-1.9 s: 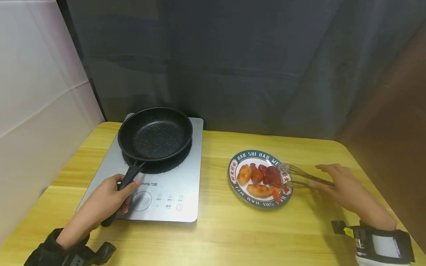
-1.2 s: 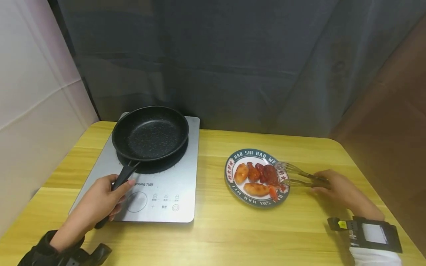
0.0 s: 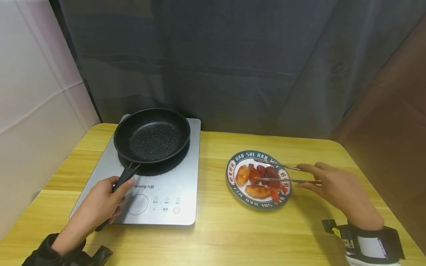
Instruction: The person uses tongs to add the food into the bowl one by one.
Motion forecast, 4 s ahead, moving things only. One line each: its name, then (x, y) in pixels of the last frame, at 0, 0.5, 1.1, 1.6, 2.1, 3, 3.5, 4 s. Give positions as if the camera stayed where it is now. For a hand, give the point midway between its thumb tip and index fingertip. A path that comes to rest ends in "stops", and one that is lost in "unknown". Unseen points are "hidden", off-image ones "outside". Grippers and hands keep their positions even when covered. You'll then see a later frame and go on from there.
metal tongs: (285, 173) (274, 176) (266, 175) (264, 173) (260, 169) (263, 164) (256, 149) (234, 135)
orange chicken wing: (243, 176) (243, 176) (243, 176) (240, 176) (238, 169) (239, 160) (228, 146) (206, 136)
right hand: (301, 179) (291, 178) (284, 174) (285, 172) (284, 170) (286, 167) (279, 154) (256, 139)

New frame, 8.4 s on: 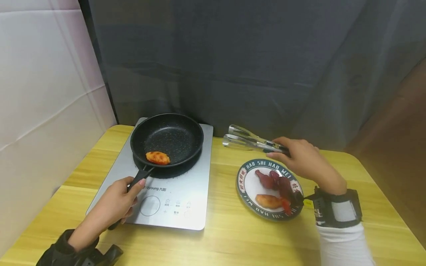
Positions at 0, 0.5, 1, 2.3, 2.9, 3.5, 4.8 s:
metal tongs: (253, 141) (271, 157) (279, 173) (285, 184) (283, 186) (284, 186) (283, 179)
red chicken drumstick: (265, 180) (265, 180) (265, 180) (265, 180) (265, 178) (266, 179) (258, 173)
right hand: (274, 151) (291, 167) (300, 184) (306, 193) (302, 195) (302, 196) (300, 188)

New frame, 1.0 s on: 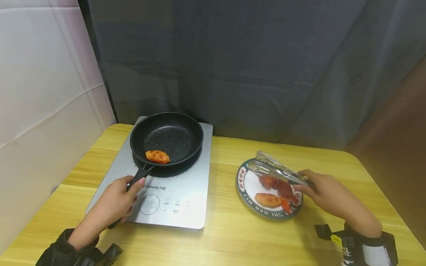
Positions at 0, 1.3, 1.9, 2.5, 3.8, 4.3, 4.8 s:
metal tongs: (278, 171) (285, 183) (283, 185) (284, 185) (283, 178) (269, 161) (236, 139)
red chicken drumstick: (266, 180) (266, 180) (265, 177) (265, 178) (258, 172) (241, 157) (209, 138)
right hand: (300, 182) (305, 192) (302, 194) (302, 195) (300, 187) (288, 169) (258, 146)

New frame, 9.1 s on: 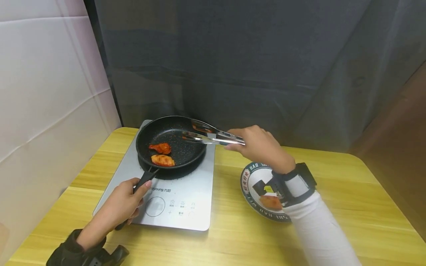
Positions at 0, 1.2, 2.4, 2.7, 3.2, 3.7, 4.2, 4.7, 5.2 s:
metal tongs: (213, 136) (284, 176) (299, 202) (298, 201) (291, 195) (281, 186) (259, 170) (224, 152) (203, 147)
orange chicken wing: (271, 202) (271, 202) (270, 199) (270, 197) (268, 189) (260, 180) (234, 164) (200, 149) (183, 147)
right hand: (232, 141) (302, 185) (319, 209) (319, 211) (315, 204) (307, 197) (286, 187) (252, 163) (225, 152)

